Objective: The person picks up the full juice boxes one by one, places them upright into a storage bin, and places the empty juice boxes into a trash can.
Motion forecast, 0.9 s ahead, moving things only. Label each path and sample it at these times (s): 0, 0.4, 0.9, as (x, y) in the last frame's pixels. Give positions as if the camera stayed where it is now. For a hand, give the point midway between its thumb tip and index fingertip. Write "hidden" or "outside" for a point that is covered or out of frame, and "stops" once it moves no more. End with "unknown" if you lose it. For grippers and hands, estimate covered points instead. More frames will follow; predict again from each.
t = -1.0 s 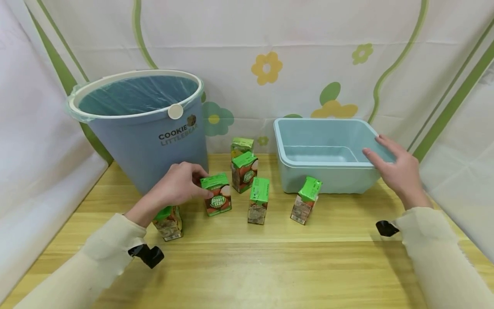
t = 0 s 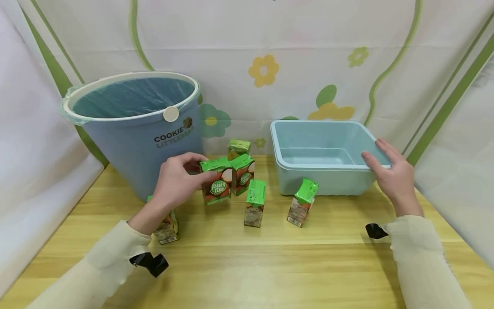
red and green juice box: (217, 181) (228, 164) hidden
left hand: (212, 169) (221, 152) unknown

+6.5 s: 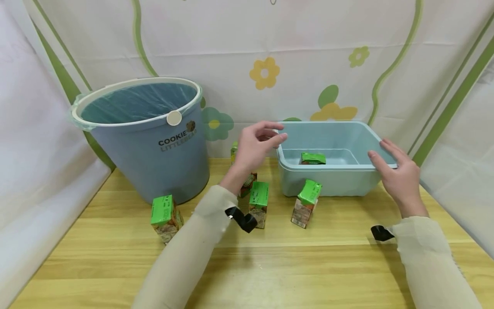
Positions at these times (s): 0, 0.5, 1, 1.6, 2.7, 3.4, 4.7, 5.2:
yellow and light green juice box: (235, 152) (235, 152) (235, 152) (235, 152) (243, 151) (244, 143) (271, 114) (290, 115)
left hand: (287, 132) (250, 141) (237, 145) (232, 146) (237, 147) (236, 131) (259, 97) (280, 99)

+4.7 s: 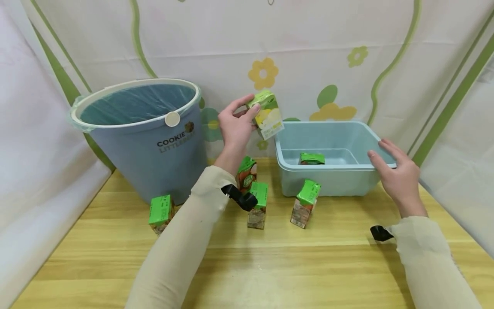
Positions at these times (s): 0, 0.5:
yellow and light green juice box: (267, 115) (286, 116)
left hand: (257, 97) (278, 99)

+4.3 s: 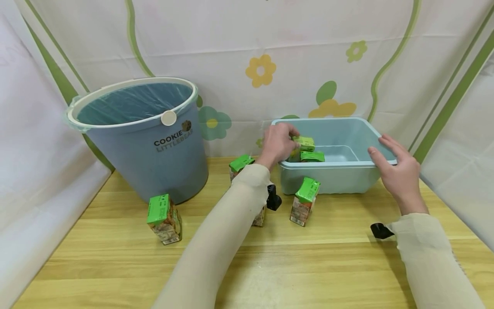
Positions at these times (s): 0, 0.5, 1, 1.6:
yellow and light green juice box: (303, 147) (301, 149) (294, 153) (294, 153)
left hand: (302, 139) (302, 141) (303, 137) (309, 125)

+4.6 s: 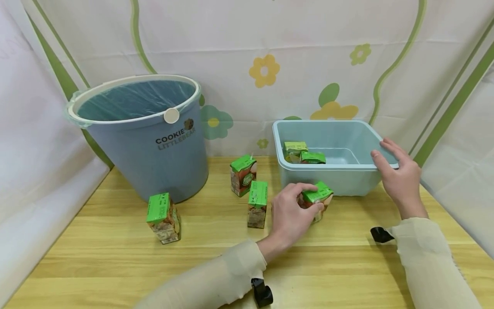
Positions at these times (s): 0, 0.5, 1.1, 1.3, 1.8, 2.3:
red and green juice box: (316, 202) (320, 197) (328, 172) (332, 159) (333, 137) (328, 126)
left hand: (322, 198) (327, 187) (330, 159) (330, 145) (323, 122) (319, 114)

